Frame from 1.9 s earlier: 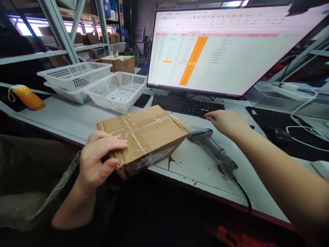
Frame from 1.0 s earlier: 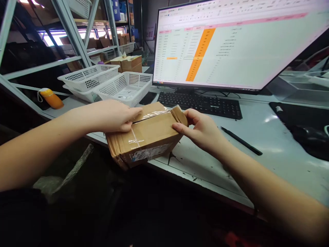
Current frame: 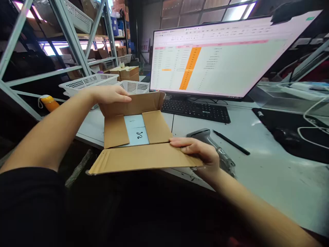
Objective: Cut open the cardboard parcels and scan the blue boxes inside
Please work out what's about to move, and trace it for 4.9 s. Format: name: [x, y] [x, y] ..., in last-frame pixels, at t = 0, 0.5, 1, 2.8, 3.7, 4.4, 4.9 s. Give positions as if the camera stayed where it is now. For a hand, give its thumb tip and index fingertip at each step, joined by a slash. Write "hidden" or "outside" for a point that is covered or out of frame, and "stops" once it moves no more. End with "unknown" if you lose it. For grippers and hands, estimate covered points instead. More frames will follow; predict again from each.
brown cardboard parcel: [140, 137] [137, 142] [125, 145] [150, 104] [157, 72] [61, 101] [91, 111]
left hand: [130, 102]/[128, 108] [115, 105]/[119, 104] [83, 157]/[101, 141] unknown
right hand: [178, 159]/[183, 156] [184, 142]/[180, 143] [141, 144]/[148, 139] [175, 134]/[176, 130] [202, 92]/[198, 88] [98, 138]/[76, 134] [97, 121]/[87, 111]

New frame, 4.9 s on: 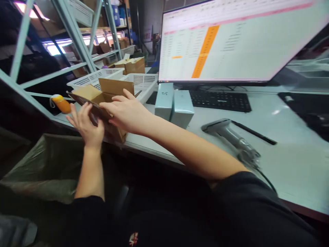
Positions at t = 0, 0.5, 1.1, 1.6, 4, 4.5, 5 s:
brown cardboard parcel: [105, 106] [120, 102] stops
gray barcode scanner: [230, 138] [230, 138] [230, 138] [230, 138] hidden [230, 142] [255, 152]
light blue product box: [182, 108] [188, 113] [195, 135] [182, 133] [151, 120] [149, 125] [140, 125]
left hand: [101, 117]/[89, 106] [130, 135]/[122, 129] [185, 158]/[169, 122] [173, 151]/[148, 118] [141, 125]/[124, 114] [144, 132]/[121, 119] [143, 137]/[117, 124]
right hand: [112, 116]/[102, 107] [196, 115]/[195, 103] [221, 153]/[223, 130] [207, 149]/[207, 132] unknown

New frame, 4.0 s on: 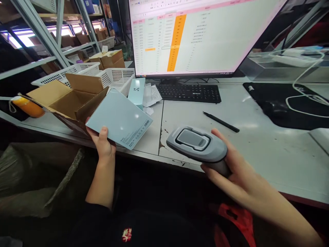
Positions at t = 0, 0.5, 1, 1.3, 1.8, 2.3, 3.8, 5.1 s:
gray barcode scanner: hidden [198, 135] [214, 140] stops
light blue product box: [119, 119] [118, 125] [109, 125] [103, 123] stops
light blue product box: [137, 93] [137, 93] [137, 93] [141, 104] [158, 135] [149, 125] [170, 126] [150, 115]
left hand: [106, 127]/[90, 116] [111, 133]/[86, 121] [113, 138]/[82, 128] [110, 132]/[80, 124] [138, 146]/[140, 127] [146, 144]/[114, 116] [155, 139]/[153, 125] unknown

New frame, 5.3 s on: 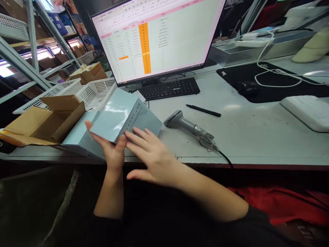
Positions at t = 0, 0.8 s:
light blue product box: [126, 118] [143, 126]
left hand: [124, 135]/[84, 120] [138, 131]/[125, 114]

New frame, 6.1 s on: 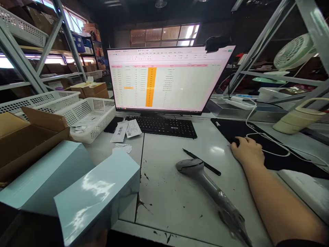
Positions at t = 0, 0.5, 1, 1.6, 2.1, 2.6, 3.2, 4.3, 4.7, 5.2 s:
gray barcode scanner: [208, 187] [208, 187] [208, 187] hidden hidden [201, 175] [198, 189] [199, 182] [202, 186] [202, 186]
light blue product box: hidden hidden [94, 183] [78, 173] [81, 171] [77, 175] stops
white sample sachet: [120, 132] [120, 132] [120, 132] [120, 132] [130, 127] [137, 170] [136, 164] [136, 161] [130, 165] [140, 171]
white sample sachet: [133, 128] [133, 128] [133, 128] [131, 130] [136, 131] [162, 166] stops
right hand: [233, 141]/[236, 138] [233, 141]/[236, 139] [232, 141]/[236, 139] [138, 135]/[127, 128] [141, 129]/[131, 127] [189, 173]/[193, 150] [182, 189]/[177, 157] [187, 169]/[180, 157] [226, 139]/[231, 137] [237, 142]/[240, 139]

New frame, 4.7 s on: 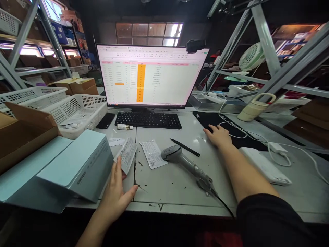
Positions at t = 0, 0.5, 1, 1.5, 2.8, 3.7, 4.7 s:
white sample sachet: [126, 154] [136, 159] [136, 158] [136, 156] [135, 159] [135, 159] [129, 160]
small bottle with white cap: [124, 127] [124, 127] [124, 127] [124, 127] [124, 127] [124, 127] [133, 138]
black computer mouse: [214, 132] [219, 133] [219, 133] [219, 134] [217, 133] [216, 132] [204, 132]
left hand: [132, 181]/[117, 157] [130, 185]/[123, 160] [132, 182]/[123, 160] [134, 182]/[124, 158] [136, 184]/[135, 163] [136, 185]/[134, 164] [133, 184]/[128, 159]
right hand: [204, 128]/[208, 126] [213, 130]/[215, 127] [213, 131]/[214, 128] [196, 127]/[193, 124] [210, 132]/[214, 128] [210, 131]/[211, 128] [137, 135]/[133, 134]

